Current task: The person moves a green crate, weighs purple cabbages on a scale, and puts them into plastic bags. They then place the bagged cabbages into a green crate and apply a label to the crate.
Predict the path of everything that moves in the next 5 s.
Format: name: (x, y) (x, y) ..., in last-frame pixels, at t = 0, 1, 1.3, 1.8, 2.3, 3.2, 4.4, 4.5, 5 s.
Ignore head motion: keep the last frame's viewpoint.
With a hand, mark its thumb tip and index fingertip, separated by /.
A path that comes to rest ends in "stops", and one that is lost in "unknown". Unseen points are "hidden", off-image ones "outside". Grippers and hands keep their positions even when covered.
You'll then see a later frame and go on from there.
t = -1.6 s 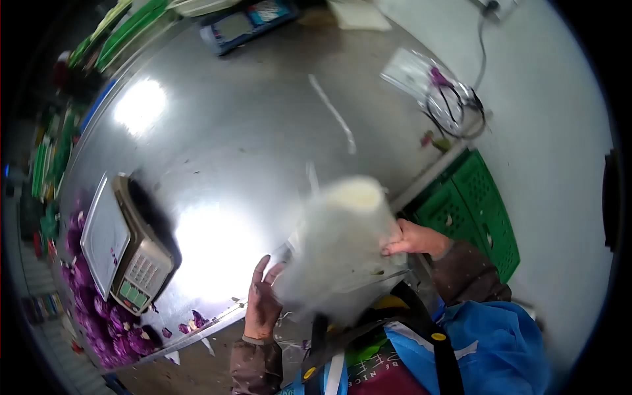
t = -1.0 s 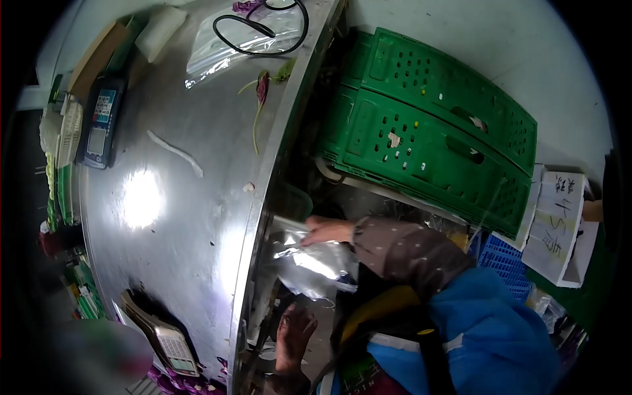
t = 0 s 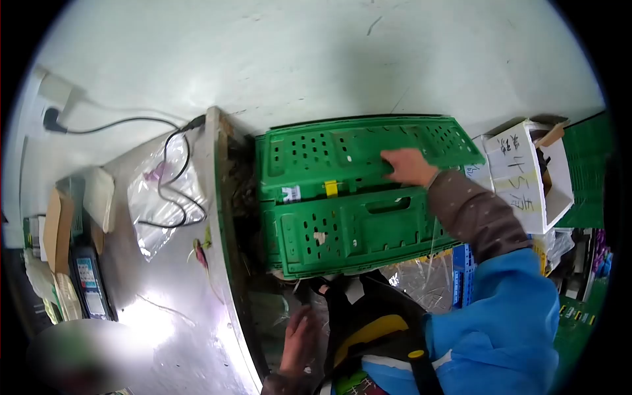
green folding crate: (363, 193) (395, 180) (388, 187) (367, 195) (352, 197) (380, 194) (359, 155) stops
white printed paper label: hidden (423, 142) (422, 141) (337, 266) (343, 262) (419, 239) (306, 272) (276, 296) (250, 281)
white printed paper label: hidden (336, 252) (336, 252) (336, 252) (326, 262) (421, 244) (346, 275) (319, 300) (316, 316)
left hand: (307, 318)/(308, 306) (425, 260)/(423, 254) (425, 268)/(424, 255) (424, 273)/(424, 257) (424, 273)/(423, 265) (359, 231)/(364, 223) (198, 301)/(185, 289) (153, 296)/(148, 288) (99, 228)/(104, 234)
right hand: (386, 177)/(387, 155) (437, 153)/(449, 150) (433, 148)/(437, 149) (352, 255)/(349, 253) (333, 250)/(327, 247) (421, 223)/(420, 219) (345, 252)/(342, 232) (288, 273)/(288, 256) (244, 264)/(249, 253)

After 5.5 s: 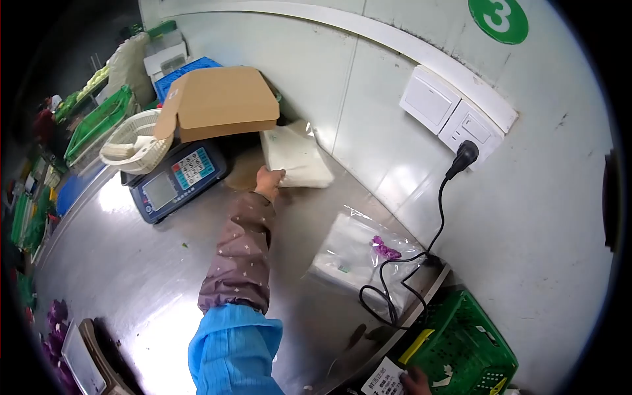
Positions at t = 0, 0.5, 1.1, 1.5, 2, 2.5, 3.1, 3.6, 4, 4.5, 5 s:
green folding crate: (459, 351) (459, 351) (459, 351) (459, 351) (459, 351) (442, 376) outside outside outside outside outside
white printed paper label: (385, 380) outside outside outside outside hidden hidden hidden hidden hidden hidden
stack of clear plastic bags: (295, 157) (209, 318) (188, 385) (187, 386) (187, 386) (187, 386) (187, 386) (185, 384) (179, 386) (151, 371) (165, 386)
left hand: (283, 170)/(277, 167) (186, 369)/(178, 345) outside/(156, 389) outside outside outside outside outside outside (115, 373)/(116, 361) (136, 389)/(143, 378)
right hand: (401, 375)/(400, 369) outside outside outside outside outside outside unknown

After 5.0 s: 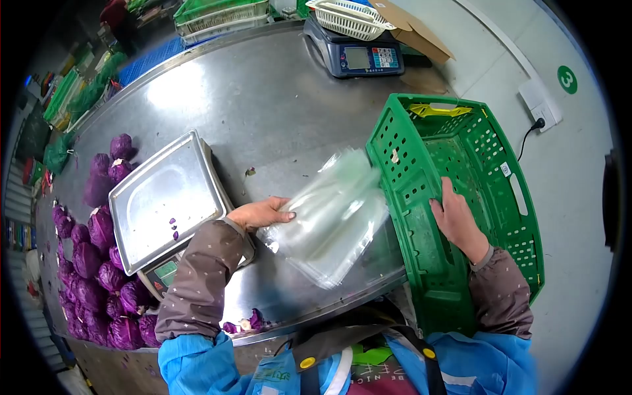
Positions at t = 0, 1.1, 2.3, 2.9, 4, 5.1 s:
green folding crate: (459, 202) (462, 192) (449, 231) stops
stack of clear plastic bags: (328, 217) (315, 187) (297, 178) stops
purple cabbage: (124, 333) (124, 333) (126, 330) (125, 325) (331, 272) (373, 290)
left hand: (294, 217)/(296, 208) (340, 250)/(347, 214) (129, 333)/(114, 342) (112, 347)/(116, 326) (322, 338)/(322, 335) (281, 187)/(285, 181)
right hand: (432, 200)/(441, 182) (432, 203)/(438, 183) (209, 276)/(196, 256) (123, 340)/(120, 306) (358, 274)/(346, 259) (399, 289)/(380, 279)

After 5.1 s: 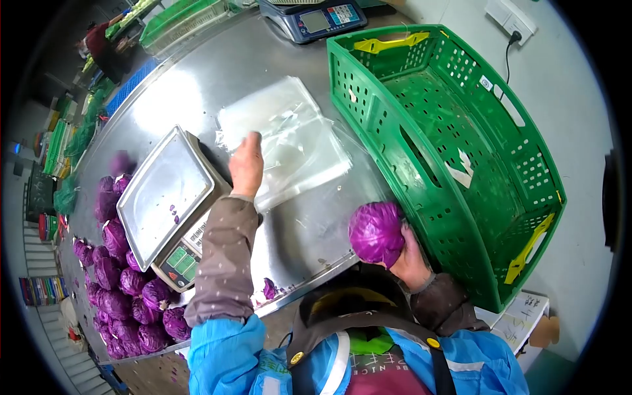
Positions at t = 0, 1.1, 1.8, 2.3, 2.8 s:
purple cabbage: (377, 233) (285, 289) (273, 282) (268, 283) (206, 327)
single clear plastic bag: (276, 153) (280, 250) (282, 252) (296, 251) (234, 282)
left hand: (258, 148)/(261, 142) (279, 275)/(286, 263) (273, 269)/(275, 258) (279, 272)/(273, 258) (194, 290)/(195, 280)
right hand: (401, 224)/(381, 220) (299, 272)/(310, 237) (307, 268)/(303, 251) (350, 259)/(354, 244) (283, 276)/(296, 277)

